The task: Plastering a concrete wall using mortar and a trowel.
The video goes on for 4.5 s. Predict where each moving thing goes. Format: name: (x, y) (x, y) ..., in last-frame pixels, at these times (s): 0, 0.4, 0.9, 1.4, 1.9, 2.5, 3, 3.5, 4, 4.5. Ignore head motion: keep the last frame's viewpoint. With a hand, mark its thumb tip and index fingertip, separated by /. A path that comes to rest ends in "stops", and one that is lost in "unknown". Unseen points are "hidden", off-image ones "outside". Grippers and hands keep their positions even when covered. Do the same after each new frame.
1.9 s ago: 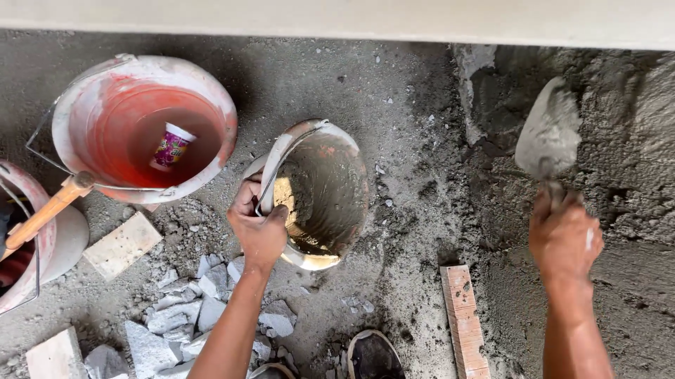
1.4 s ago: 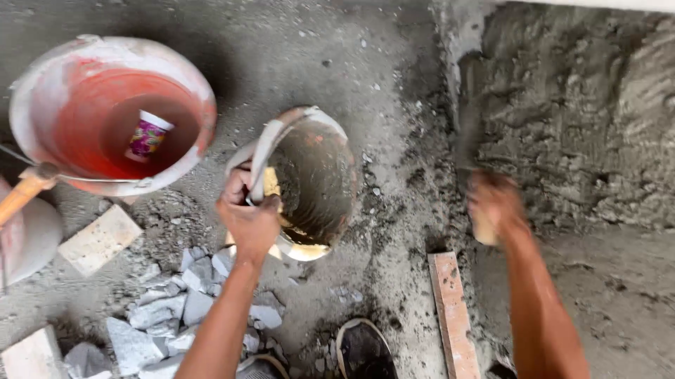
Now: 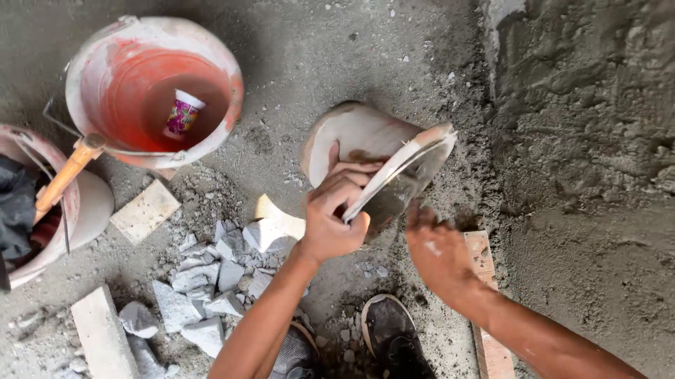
whitish bucket of mortar: (374, 163) (385, 145) (353, 157) (313, 165) (322, 161) (317, 165) (318, 167) (350, 151) (352, 148) (364, 148)
wooden-handled trowel: (406, 189) (443, 176) (366, 183) (544, 119) (516, 114) (487, 128) (516, 153) (372, 191) (398, 130) (385, 163)
left hand: (354, 204)/(347, 210) (377, 206)/(369, 225) (318, 190)/(310, 182) (282, 188)/(270, 180) (287, 186)/(277, 178) (298, 187)/(287, 183) (304, 186)/(297, 180) (325, 178)/(312, 180) (322, 183)/(310, 186) (317, 185)/(308, 180)
right hand: (455, 224)/(441, 212) (466, 214)/(474, 191) (408, 213)/(414, 205) (537, 154)/(526, 165) (519, 143)/(513, 157) (515, 169)/(522, 169) (544, 211)/(520, 206) (404, 239)/(396, 217) (422, 202)/(412, 164) (425, 221)/(411, 189)

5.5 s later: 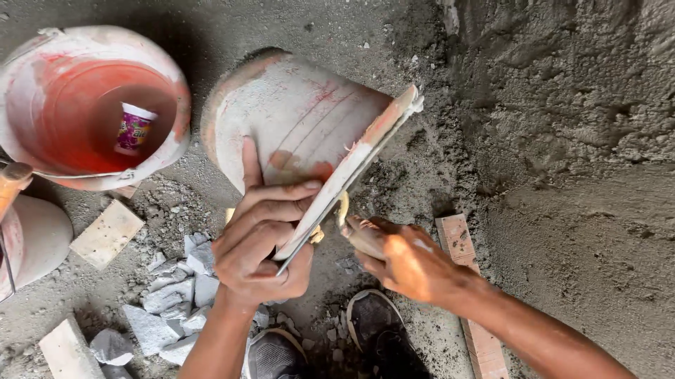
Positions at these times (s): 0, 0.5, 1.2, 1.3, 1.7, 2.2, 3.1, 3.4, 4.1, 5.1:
whitish bucket of mortar: (308, 142) (321, 153) (342, 133) (351, 142) (321, 153) (246, 175) (231, 185) (239, 178) (239, 189) (227, 190)
wooden-handled trowel: (346, 214) (383, 215) (410, 205) (400, 216) (332, 203) (366, 97) (464, 45) (508, 34) (392, 91) (445, 44)
left hand: (311, 219)/(304, 241) (325, 244)/(308, 266) (340, 242)/(314, 273) (337, 252)/(312, 277) (289, 208)/(280, 203) (252, 208)/(243, 210) (239, 203)/(227, 211) (245, 201)/(235, 208) (249, 205)/(237, 212) (248, 206)/(234, 210)
right hand: (371, 247)/(351, 242) (399, 235)/(394, 231) (417, 219)/(420, 211) (398, 231)/(397, 224) (380, 235)/(391, 222) (410, 131)/(407, 141) (481, 69)/(475, 85) (517, 73)/(517, 88) (430, 112)/(425, 120) (463, 66)/(455, 84)

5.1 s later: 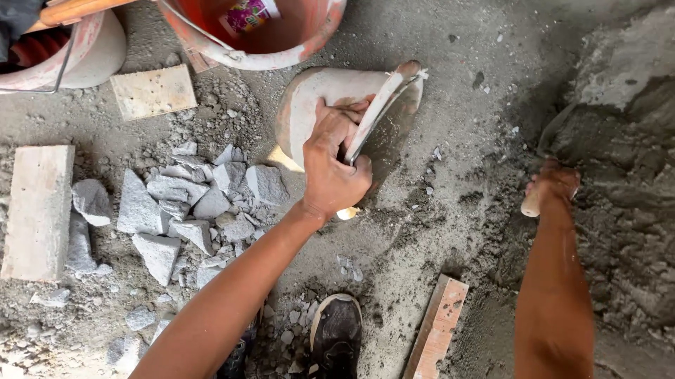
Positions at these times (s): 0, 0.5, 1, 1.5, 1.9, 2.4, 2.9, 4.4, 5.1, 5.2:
whitish bucket of mortar: (351, 126) (371, 127) (393, 128) (397, 134) (397, 132) (409, 136) (449, 167) (537, 188) (602, 218) (590, 206)
wooden-handled trowel: (557, 135) (584, 218) (664, 232) (589, 199) (655, 246) (578, 279) (520, 270) (445, 202) (481, 287) (464, 275)
left hand: (354, 153)/(347, 149) (369, 150)/(359, 151) (377, 145)/(377, 143) (383, 148)/(378, 148) (384, 151)/(384, 148) (392, 141)/(383, 135) (413, 175)/(412, 172) (436, 220)/(419, 206) (478, 321)/(437, 333) (473, 327)/(426, 335)
right hand: (556, 163)/(539, 172) (581, 258)/(597, 275) (650, 271)/(632, 264) (596, 229)/(577, 245) (647, 295)/(627, 303) (623, 343)/(598, 338) (494, 373)/(512, 328) (473, 296)/(468, 242) (475, 309)/(471, 288) (461, 308)/(457, 289)

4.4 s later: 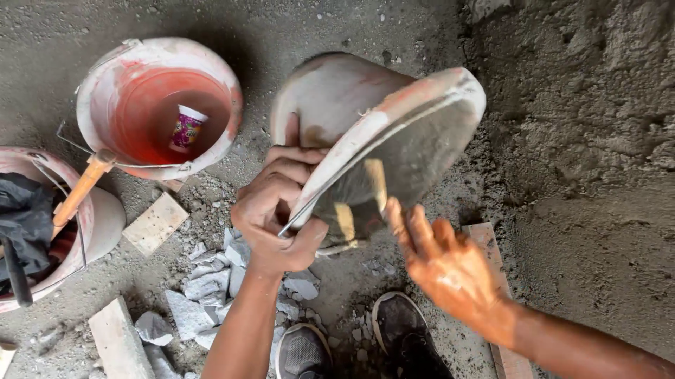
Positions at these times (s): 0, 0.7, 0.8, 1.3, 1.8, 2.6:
whitish bucket of mortar: (371, 147) (375, 154) (361, 152) (355, 142) (368, 157) (320, 183)
wooden-handled trowel: (371, 184) (444, 229) (427, 228) (439, 162) (354, 220) (473, 211)
left hand: (317, 214)/(301, 212) (335, 270)/(315, 293) (326, 276)/(306, 299) (307, 255)/(294, 251) (327, 233)/(311, 230) (301, 188)/(302, 203)
right hand: (445, 240)/(405, 202) (446, 250)/(440, 235) (437, 256)/(432, 242) (498, 255)/(499, 210) (415, 272)/(409, 251) (557, 257)/(532, 260)

